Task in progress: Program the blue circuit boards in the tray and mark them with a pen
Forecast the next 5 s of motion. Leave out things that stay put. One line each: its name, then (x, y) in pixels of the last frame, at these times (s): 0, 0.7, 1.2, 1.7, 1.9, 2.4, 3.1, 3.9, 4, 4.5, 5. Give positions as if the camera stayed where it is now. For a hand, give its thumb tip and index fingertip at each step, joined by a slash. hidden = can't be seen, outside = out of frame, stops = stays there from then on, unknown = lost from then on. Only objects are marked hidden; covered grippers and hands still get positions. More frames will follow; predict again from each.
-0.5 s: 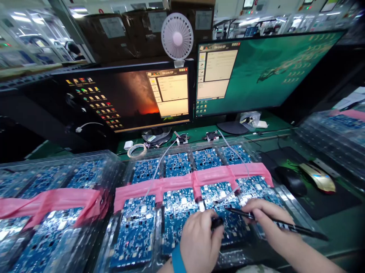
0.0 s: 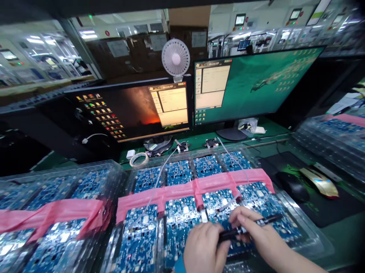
black marker pen: (254, 224) (261, 251) (248, 264) (249, 262) (251, 261) (253, 256) (252, 254) hidden hidden hidden (249, 237)
black marker cap: (225, 236) (229, 254) hidden hidden hidden hidden hidden hidden hidden hidden (225, 237)
white programming cable: (238, 163) (238, 163) (235, 164) (236, 165) (249, 158) (256, 149) (256, 150) (259, 147) (256, 154) stops
left hand: (224, 243)/(222, 234) (237, 267)/(227, 252) (235, 271)/(225, 254) (232, 266)/(225, 253) (232, 267)/(225, 253) (234, 251)/(227, 248) (235, 249)/(228, 247) (227, 242)/(226, 247) (224, 240)/(225, 245) unknown
right hand: (237, 217)/(231, 223) (246, 249)/(229, 233) (217, 214)/(216, 210) (217, 207)/(219, 213) (222, 191)/(226, 199) (231, 157)/(234, 161) (231, 157)/(234, 161) (246, 162)/(248, 164) (284, 163)/(285, 165) (295, 174)/(296, 174) (260, 189)/(253, 178)

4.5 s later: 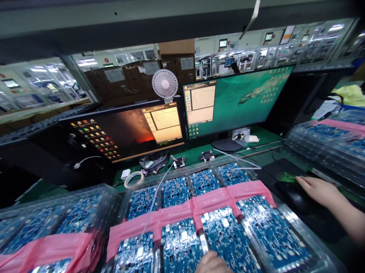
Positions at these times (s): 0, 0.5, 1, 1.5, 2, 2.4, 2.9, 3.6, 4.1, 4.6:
black marker pen: hidden (255, 268) outside (239, 261) (155, 253) (149, 257) (174, 265) outside outside outside
black marker cap: hidden (229, 270) outside outside outside outside outside outside outside outside
white programming cable: (158, 187) (158, 187) (158, 187) (158, 187) (158, 187) (158, 187) (158, 187) (158, 187) (159, 195) (160, 194)
right hand: (296, 184)/(297, 184) (261, 206)/(252, 194) outside (209, 256)/(199, 261) (144, 258)/(142, 259) (141, 263)/(138, 262) (164, 257)/(164, 270) outside outside outside

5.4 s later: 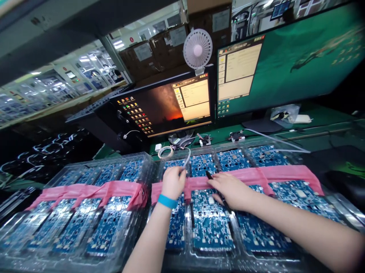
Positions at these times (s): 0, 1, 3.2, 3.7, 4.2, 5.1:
black marker pen: (220, 194) (226, 191) hidden hidden (308, 217) (289, 139)
black marker cap: (209, 176) (213, 172) hidden hidden (277, 209) (259, 188)
white programming cable: (189, 151) (196, 148) (199, 148) stops
left hand: (184, 171)/(184, 173) (196, 161)/(194, 166) (284, 228)/(268, 219) (285, 230)/(271, 214) (288, 220)/(269, 207) (260, 190)/(260, 193)
right hand: (215, 197)/(208, 186) (220, 191)/(211, 178) unknown

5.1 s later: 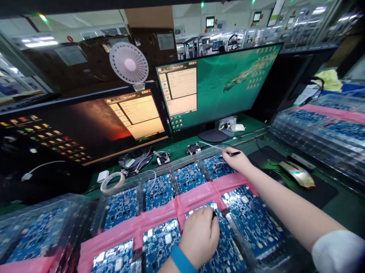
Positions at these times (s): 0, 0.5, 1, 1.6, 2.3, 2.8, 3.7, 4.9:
black marker pen: (232, 154) (232, 154) (243, 151) (234, 191) (226, 199) (207, 186) (212, 189) (212, 191)
black marker cap: (214, 215) (213, 213) (215, 212) (201, 206) (206, 212) (200, 200) hidden hidden
white programming cable: (234, 148) (234, 148) (234, 148) (234, 148) (234, 148) (240, 157) (242, 154) (245, 164)
left hand: (214, 219)/(216, 220) (215, 217)/(216, 215) (216, 218)/(217, 207) (204, 209)/(203, 203) (208, 215)/(214, 211) (199, 205)/(201, 196) (205, 210)/(206, 207) (206, 208)/(205, 206)
right hand: (224, 153)/(224, 157) (224, 154)/(225, 159) (233, 147)/(229, 150) (224, 182)/(225, 191) (211, 200)/(201, 202) (224, 176)/(221, 171) (218, 164)/(221, 169) (247, 210)/(249, 215)

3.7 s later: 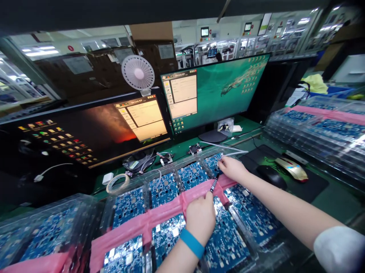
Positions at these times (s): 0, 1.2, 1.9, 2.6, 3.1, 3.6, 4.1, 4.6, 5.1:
black marker pen: (214, 184) (215, 185) (215, 185) (215, 186) (213, 186) (211, 188) (212, 188) (246, 213) (251, 226)
black marker cap: hidden hidden hidden hidden hidden hidden hidden (217, 215) (223, 222)
white programming cable: (241, 150) (243, 159) (243, 159) (241, 158) (236, 160) stops
left hand: (209, 202)/(210, 200) (210, 201)/(209, 200) (211, 202)/(209, 199) (210, 202)/(209, 200) (209, 203)/(206, 200) (201, 207)/(205, 203) (201, 205)/(203, 199) (222, 223)/(219, 215) (235, 232)/(218, 228)
right hand: (219, 161)/(222, 166) (248, 201)/(250, 205) (248, 200)/(252, 205) (245, 203)/(247, 206) (261, 198)/(260, 197) (275, 170)/(275, 165) (276, 164)/(279, 159) (226, 213)/(224, 208) (238, 235)/(221, 225)

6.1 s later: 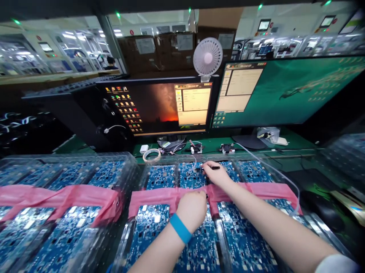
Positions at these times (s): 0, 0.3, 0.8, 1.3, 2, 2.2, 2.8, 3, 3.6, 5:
black marker pen: (211, 168) (208, 169) (233, 176) (236, 182) (231, 193) (213, 206) (212, 207) (213, 209) (220, 214) outside
white programming cable: (195, 159) (195, 159) (195, 159) (195, 159) (195, 159) (195, 159) (196, 160) (195, 158) (192, 167) (197, 169)
left hand: (206, 199)/(202, 201) (206, 199)/(203, 201) (206, 193)/(205, 191) (207, 190)/(206, 185) (209, 193)/(207, 186) (188, 176)/(185, 173) (188, 172)/(185, 175) (188, 170)/(185, 175) (189, 218)/(189, 224) (228, 257)/(219, 253)
right hand: (204, 165)/(201, 169) (202, 166)/(201, 172) (225, 169)/(220, 175) (232, 173)/(227, 181) (213, 186)/(205, 181) (206, 198)/(202, 193) (207, 203)/(202, 196) (208, 203)/(205, 199) (211, 205)/(205, 197) (349, 213)/(341, 200)

